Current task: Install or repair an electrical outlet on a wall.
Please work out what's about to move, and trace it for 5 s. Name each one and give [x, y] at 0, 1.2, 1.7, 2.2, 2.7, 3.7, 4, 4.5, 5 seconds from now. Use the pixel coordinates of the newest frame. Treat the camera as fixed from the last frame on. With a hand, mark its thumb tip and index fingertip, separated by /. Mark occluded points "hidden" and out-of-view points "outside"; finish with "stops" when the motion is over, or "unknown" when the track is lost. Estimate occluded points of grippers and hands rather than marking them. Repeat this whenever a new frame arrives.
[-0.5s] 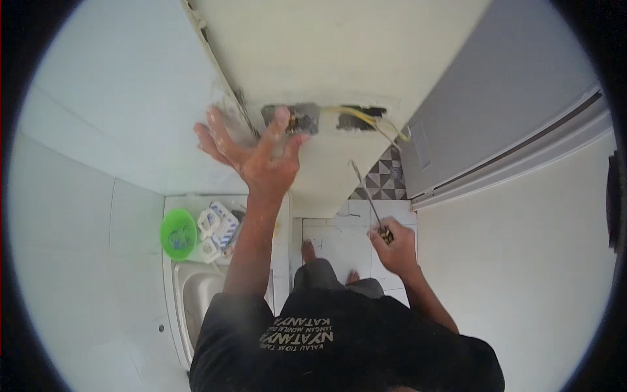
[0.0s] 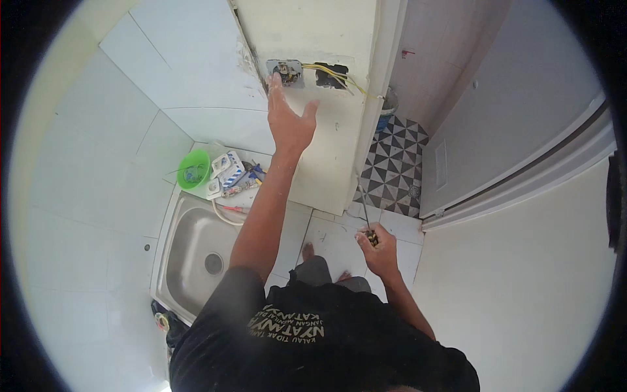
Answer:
long screwdriver with black and yellow handle: [365, 211] [331, 65] [328, 52] [328, 54] [342, 50] [297, 83] [324, 53] [314, 57] [315, 60]
yellow electrical wires: [336, 75] [334, 74] [331, 70] [337, 72] [339, 70] [323, 66] [325, 66] [330, 73] [334, 80]
left hand: [312, 101]/[276, 78] [325, 70]/[249, 22] [329, 69]/[255, 25] [336, 65]/[259, 28] [324, 68]/[250, 31] [323, 67]/[240, 39] [323, 69]/[244, 38] [321, 63]/[246, 35] [320, 63]/[242, 34]
right hand: [358, 237]/[361, 233] [341, 85]/[355, 94] [351, 73]/[362, 79] [347, 79]/[361, 88] [344, 75]/[359, 79] [336, 85]/[333, 79] [335, 74]/[349, 77] [339, 75]/[346, 77] [341, 78]/[345, 78]

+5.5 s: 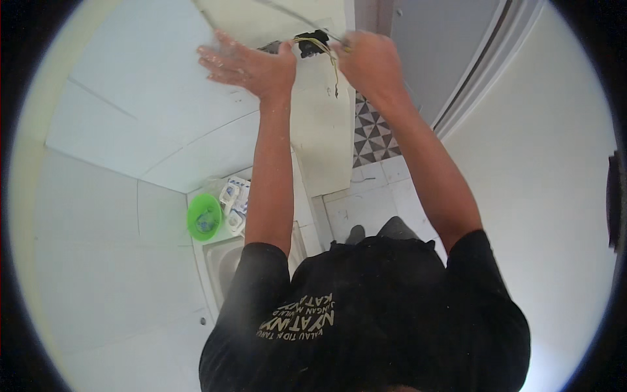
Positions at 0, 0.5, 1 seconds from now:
long screwdriver with black and yellow handle: [312, 24] [382, 151] [331, 199]
yellow electrical wires: [326, 50] [307, 48] [307, 48]
left hand: [287, 42]/[215, 34] [333, 143]/[299, 133] [339, 224]/[331, 226]
right hand: [335, 46]/[346, 49] [385, 176]/[384, 172] [354, 207]/[347, 202]

